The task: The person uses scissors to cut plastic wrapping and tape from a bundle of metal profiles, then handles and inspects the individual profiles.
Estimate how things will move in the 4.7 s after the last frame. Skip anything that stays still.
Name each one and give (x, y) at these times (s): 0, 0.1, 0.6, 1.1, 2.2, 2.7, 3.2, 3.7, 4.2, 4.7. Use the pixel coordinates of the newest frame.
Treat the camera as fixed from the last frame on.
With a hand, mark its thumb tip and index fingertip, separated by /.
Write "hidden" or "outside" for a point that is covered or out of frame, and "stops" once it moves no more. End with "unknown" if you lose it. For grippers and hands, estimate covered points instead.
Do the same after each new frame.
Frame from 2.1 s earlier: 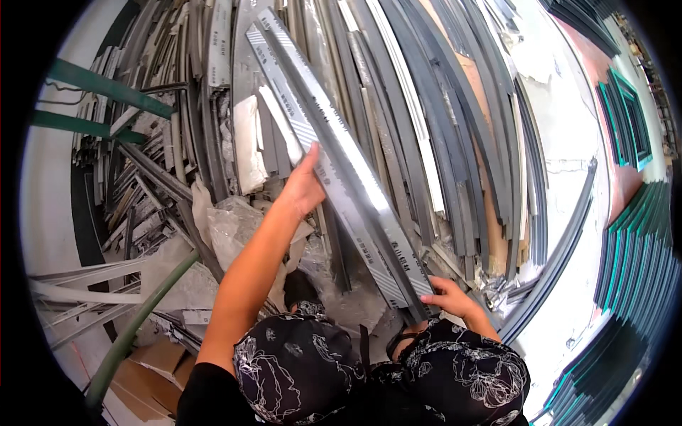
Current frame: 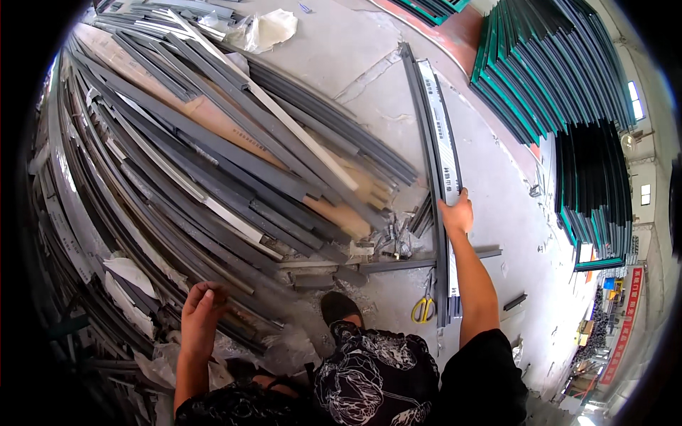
short metal profiles with printed film: (445, 170) (442, 172) (427, 142) stops
long flat grey metal profile: hidden hidden hidden hidden hidden hidden (175, 155) (175, 155) (165, 157) (133, 229)
left hand: (210, 293)/(217, 287) (210, 291)/(216, 286) (223, 289)/(229, 285) (228, 293)/(235, 293) (225, 302)/(229, 302) (220, 302)/(225, 301) (219, 302)/(223, 302) (224, 303)/(226, 303) (217, 299)/(221, 298) (187, 280)/(192, 275)
right hand: (439, 204)/(464, 190) (435, 209)/(461, 192) (441, 197)/(459, 184) (277, 256)/(273, 230) (250, 286)/(259, 259) (265, 277)/(270, 245) (275, 220)/(274, 198) (278, 232)/(274, 213) (226, 221)/(236, 217) (245, 329)/(220, 302)

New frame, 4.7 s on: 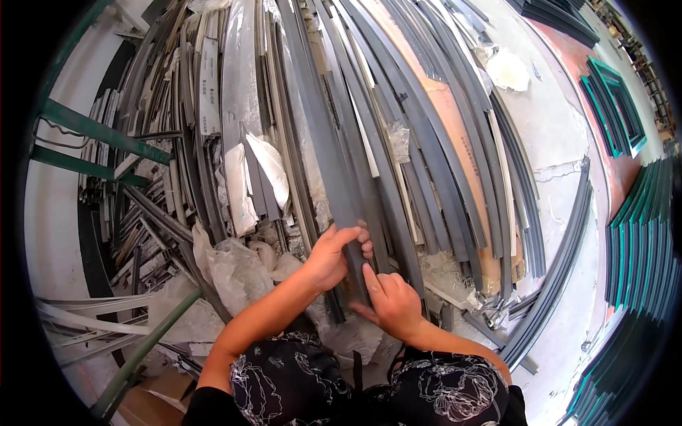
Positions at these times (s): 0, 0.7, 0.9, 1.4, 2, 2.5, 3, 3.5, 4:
long flat grey metal profile: (323, 138) (320, 144) (331, 148) (343, 153) (358, 165) (349, 161) (322, 144) (295, 138) (297, 134)
pair of long grey metal profiles: hidden hidden hidden (473, 145) (473, 145) (493, 142) (470, 118) (457, 113) (424, 121)
left hand: (357, 228)/(361, 226) (351, 265)/(377, 245) (365, 275)/(389, 244) (391, 286)/(389, 251) (392, 280)/(384, 242) (381, 271)/(367, 252) (365, 264)/(358, 255) (347, 253)/(344, 269) (345, 260)/(344, 272)
right hand: (363, 301)/(371, 267) (367, 325)/(369, 310) (377, 327)/(383, 306) (401, 323)/(403, 298) (399, 311)/(403, 288) (500, 230)/(517, 220) (488, 228)/(507, 218) (473, 245)/(495, 236) (442, 250)/(459, 242)

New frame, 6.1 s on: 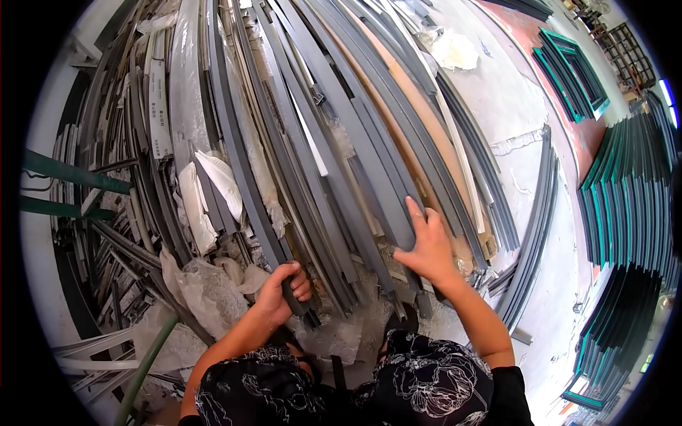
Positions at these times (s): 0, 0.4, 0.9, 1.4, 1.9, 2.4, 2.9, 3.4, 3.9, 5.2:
long flat grey metal profile: (237, 154) (238, 150) (238, 147) (235, 150) (230, 142) (233, 144) (230, 147) (234, 155) (234, 165) (236, 158)
wide grey metal profile: (368, 149) (350, 167) (321, 163) (342, 160) (316, 150) (301, 146) (284, 160) stops
narrow dark grey metal profile: hidden hidden hidden hidden hidden hidden hidden (347, 122) (358, 135) (356, 118)
right hand: (400, 250)/(414, 199) (363, 264)/(376, 218) (357, 266)/(355, 231) (388, 249)/(401, 215) (381, 296)/(381, 271) (390, 287)/(397, 264) (391, 244)/(387, 220) (366, 245)/(362, 224) (387, 214)/(383, 199) (415, 225)/(414, 223)

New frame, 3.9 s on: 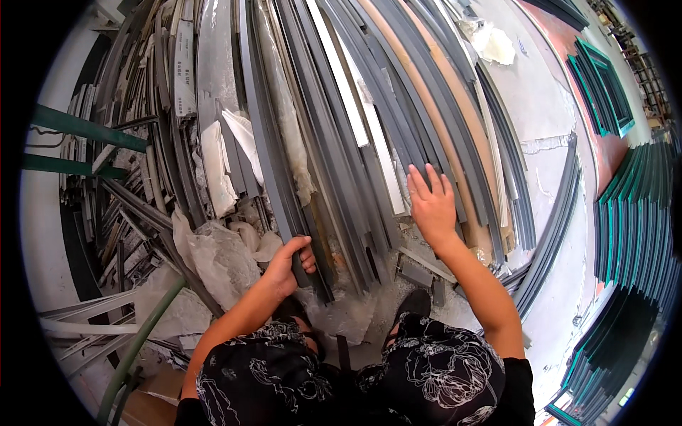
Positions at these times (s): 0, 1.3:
narrow dark grey metal profile: (396, 112) (398, 94)
right hand: (416, 195)/(413, 179) (444, 209)/(443, 208)

